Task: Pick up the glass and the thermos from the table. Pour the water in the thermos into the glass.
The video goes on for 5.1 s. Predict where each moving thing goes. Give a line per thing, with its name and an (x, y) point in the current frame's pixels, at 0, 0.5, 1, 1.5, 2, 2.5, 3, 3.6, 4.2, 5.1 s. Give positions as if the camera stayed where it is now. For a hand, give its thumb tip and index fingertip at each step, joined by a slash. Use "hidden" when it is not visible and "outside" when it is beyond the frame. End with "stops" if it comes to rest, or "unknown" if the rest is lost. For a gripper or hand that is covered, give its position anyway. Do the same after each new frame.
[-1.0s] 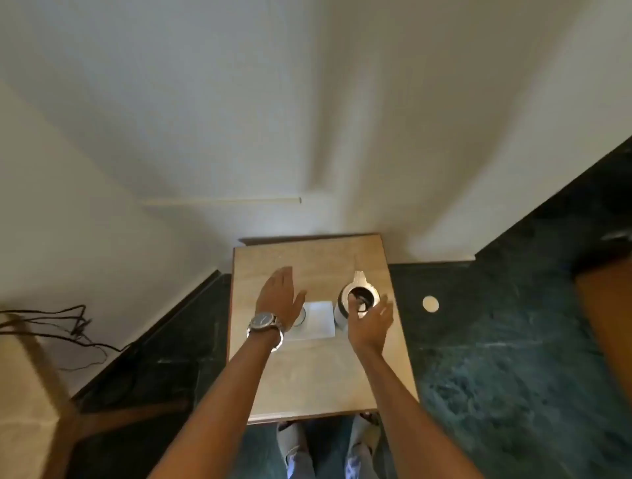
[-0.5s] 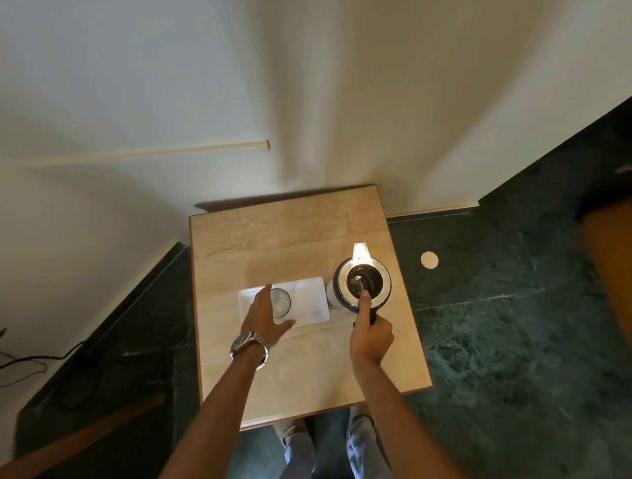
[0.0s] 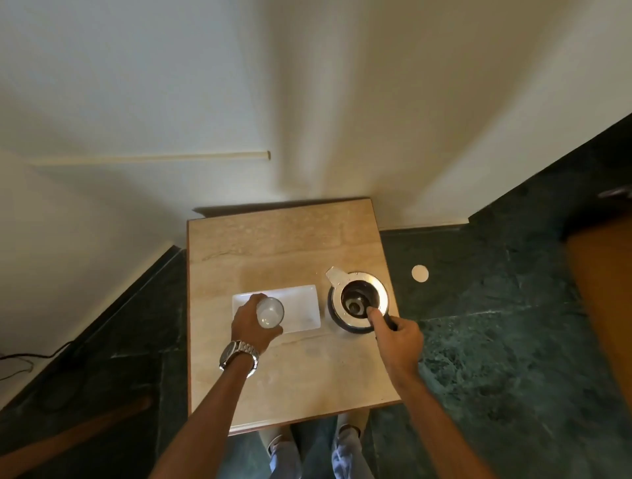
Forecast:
clear drinking glass: (270, 312) (247, 366) (249, 417) (241, 420) (246, 427) (243, 420) (241, 431) (256, 444) (235, 442) (233, 458)
steel thermos with black handle: (357, 301) (372, 375) (386, 432) (391, 446) (402, 446) (400, 437) (395, 439) (419, 473) (401, 457) outside
left hand: (284, 332)/(268, 302) (277, 405)/(238, 341) (293, 461)/(238, 384) (284, 463)/(228, 385) (288, 468)/(236, 394) (283, 461)/(235, 388) (284, 470)/(236, 399) outside/(249, 413) outside/(230, 404) outside/(229, 423)
right hand: (369, 311)/(374, 337) (385, 349)/(421, 376) (361, 386)/(419, 389) (341, 394)/(407, 384) (326, 393)/(389, 369) (298, 390)/(365, 359) (293, 396)/(360, 363) (306, 412)/(374, 392) (287, 403)/(355, 378) (276, 427)/(348, 400)

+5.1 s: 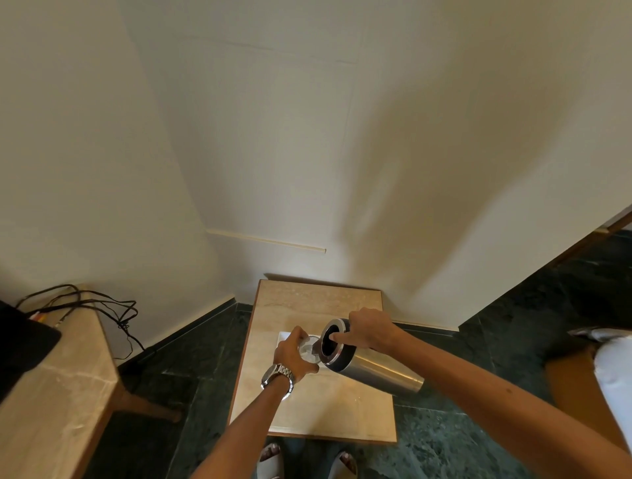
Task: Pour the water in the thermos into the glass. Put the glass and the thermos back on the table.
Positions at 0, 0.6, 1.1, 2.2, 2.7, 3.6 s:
clear drinking glass: (309, 350) (311, 349) (311, 350) (315, 336) (308, 327) (312, 345)
steel thermos with black handle: (369, 361) (371, 361) (372, 363) (365, 350) (364, 333) (368, 343)
left hand: (325, 365)/(310, 337) (326, 365)/(311, 337) (326, 366)/(311, 339) (328, 351)/(311, 327) (320, 340)/(304, 321) (321, 356)/(309, 340)
right hand: (331, 332)/(354, 333) (330, 332)/(354, 332) (331, 332)/(354, 332) (372, 327)/(383, 351) (371, 329)/(369, 346) (371, 351)/(362, 363)

